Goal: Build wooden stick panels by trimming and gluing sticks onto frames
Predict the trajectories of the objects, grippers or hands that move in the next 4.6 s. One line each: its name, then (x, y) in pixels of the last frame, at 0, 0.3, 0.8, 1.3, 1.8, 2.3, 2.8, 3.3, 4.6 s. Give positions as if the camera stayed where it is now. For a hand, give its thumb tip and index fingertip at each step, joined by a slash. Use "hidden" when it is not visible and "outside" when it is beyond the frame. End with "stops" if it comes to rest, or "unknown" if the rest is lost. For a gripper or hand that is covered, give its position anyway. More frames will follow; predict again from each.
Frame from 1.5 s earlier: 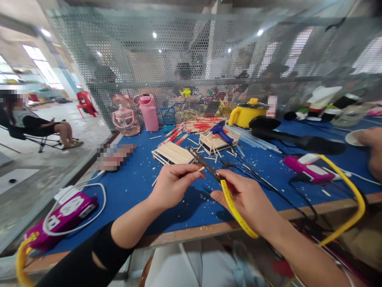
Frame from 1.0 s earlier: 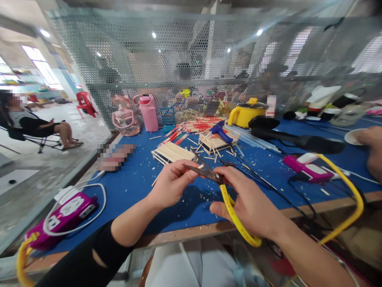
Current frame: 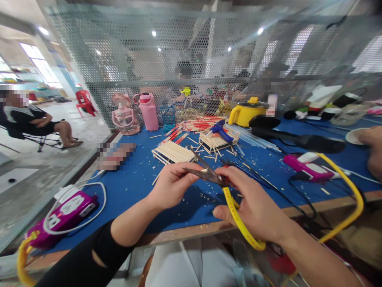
yellow-handled scissors: (228, 190) (229, 192) (235, 186) (278, 174) stops
thin wooden stick: (200, 171) (201, 173) (201, 173) (204, 174) (192, 153) (206, 142) (203, 142) (190, 155) (188, 154)
wooden stick panel on frame: (173, 153) (173, 153) (173, 153) (173, 153) (173, 153) (178, 152) (192, 146) (194, 148) (199, 147)
left hand: (202, 174)/(206, 172) (203, 175)/(208, 178) (203, 174)/(208, 176) (207, 175)/(209, 174) (168, 141)/(169, 143) (168, 149)/(166, 154) (181, 148)/(185, 142) (184, 150)/(188, 143) (190, 150)/(189, 146)
right hand: (212, 208)/(214, 175) (215, 213)/(212, 177) (223, 191)/(223, 175) (278, 168)/(279, 171) (188, 154)/(191, 164) (205, 141)/(205, 148) (197, 151)/(197, 149) (188, 164)/(187, 165) (189, 166)/(187, 170)

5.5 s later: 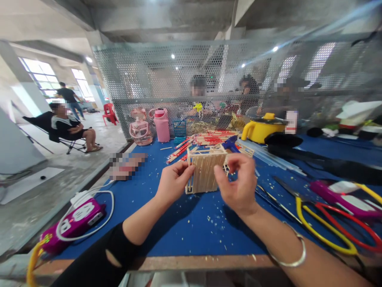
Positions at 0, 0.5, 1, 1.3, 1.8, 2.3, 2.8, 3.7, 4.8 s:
thin wooden stick: (194, 174) (193, 172) (193, 174) (194, 173) (194, 174) (191, 166) (191, 171) (193, 173) (193, 174)
left hand: (195, 166)/(196, 171) (193, 166)/(192, 174) (194, 169)/(193, 174) (194, 169)/(193, 174) (195, 169)/(193, 176) (195, 169)/(195, 176) (194, 183)/(193, 188) stops
right hand: (216, 167)/(223, 162) (201, 175)/(204, 161) (201, 175)/(204, 162) (202, 175)/(204, 163) (228, 157)/(238, 148) (194, 156)/(195, 157) (192, 156)/(196, 160) (210, 134)/(207, 136) (244, 139)/(234, 146)

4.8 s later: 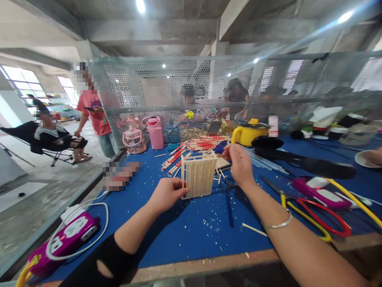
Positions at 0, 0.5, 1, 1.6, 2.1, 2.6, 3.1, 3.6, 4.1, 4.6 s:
thin wooden stick: (187, 179) (189, 182) (186, 174) (187, 183) (186, 182) (180, 184) (185, 178) stops
wooden stick panel on frame: (199, 175) (201, 180) (196, 171) (197, 181) (197, 180) (192, 183) (196, 177) stops
left hand: (190, 189)/(186, 194) (193, 190)/(190, 189) (188, 185)/(187, 184) (187, 177)/(187, 176) (187, 175)/(186, 176) (180, 167)/(181, 168) (185, 171)/(187, 173) (190, 186)/(188, 176) (192, 188)/(190, 181) (191, 182)/(191, 183)
right hand: (231, 144)/(223, 151) (210, 159)/(205, 169) (205, 165)/(201, 160) (203, 167)/(199, 169) (202, 168)/(199, 168) (200, 172)/(196, 171) (203, 164)/(206, 172) (205, 162)/(210, 172) (204, 164)/(207, 171) (204, 165)/(205, 169)

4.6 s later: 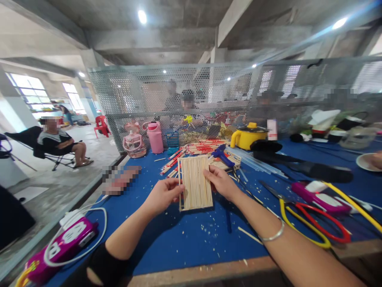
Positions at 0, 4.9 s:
thin wooden stick: (184, 184) (182, 198)
wooden stick panel on frame: (195, 183) (193, 196)
blue hot glue gun: (221, 154) (196, 186)
right hand: (202, 171)/(203, 175) (211, 190)/(225, 197)

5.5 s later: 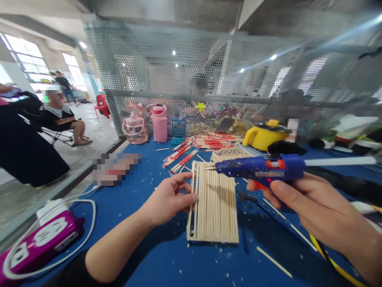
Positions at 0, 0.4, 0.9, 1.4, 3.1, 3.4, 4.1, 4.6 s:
thin wooden stick: (196, 201) (197, 202) (197, 202) (197, 202) (197, 201) (197, 202) (196, 189) (197, 189)
wooden stick panel on frame: (213, 203) (213, 205) (213, 204) (214, 205) (214, 203) (213, 203) (211, 190) (212, 190)
blue hot glue gun: (266, 170) (253, 166) (244, 165) (244, 166) (242, 164) (248, 166) stops
left hand: (202, 196)/(197, 177) (203, 202)/(199, 181) (204, 204)/(200, 182) (204, 204)/(199, 183) (205, 204)/(204, 182) (204, 204)/(201, 181) (202, 195)/(198, 182) (202, 195)/(200, 178)
right hand: (265, 185)/(269, 199) (255, 177)/(256, 193) (247, 178)/(238, 181) (246, 180)/(241, 185) (251, 169)/(244, 159) unknown

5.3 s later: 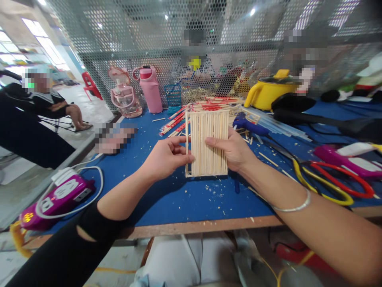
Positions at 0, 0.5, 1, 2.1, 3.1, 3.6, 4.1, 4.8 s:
wooden stick panel on frame: (207, 143) (208, 144) (208, 143) (201, 137) (202, 139) stops
left hand: (197, 157)/(195, 141) (191, 123)/(190, 125) (199, 138)/(197, 139) (192, 135)/(191, 129) (193, 139)/(192, 133) (196, 140)/(194, 139) (195, 140)/(195, 137) (196, 135)/(193, 138)
right hand: (204, 138)/(206, 127) (207, 136)/(208, 122) (208, 137)/(210, 124) (248, 112)/(231, 110) (237, 103)/(228, 111) (206, 144)/(205, 129) (206, 146)/(204, 130) (205, 148)/(203, 132)

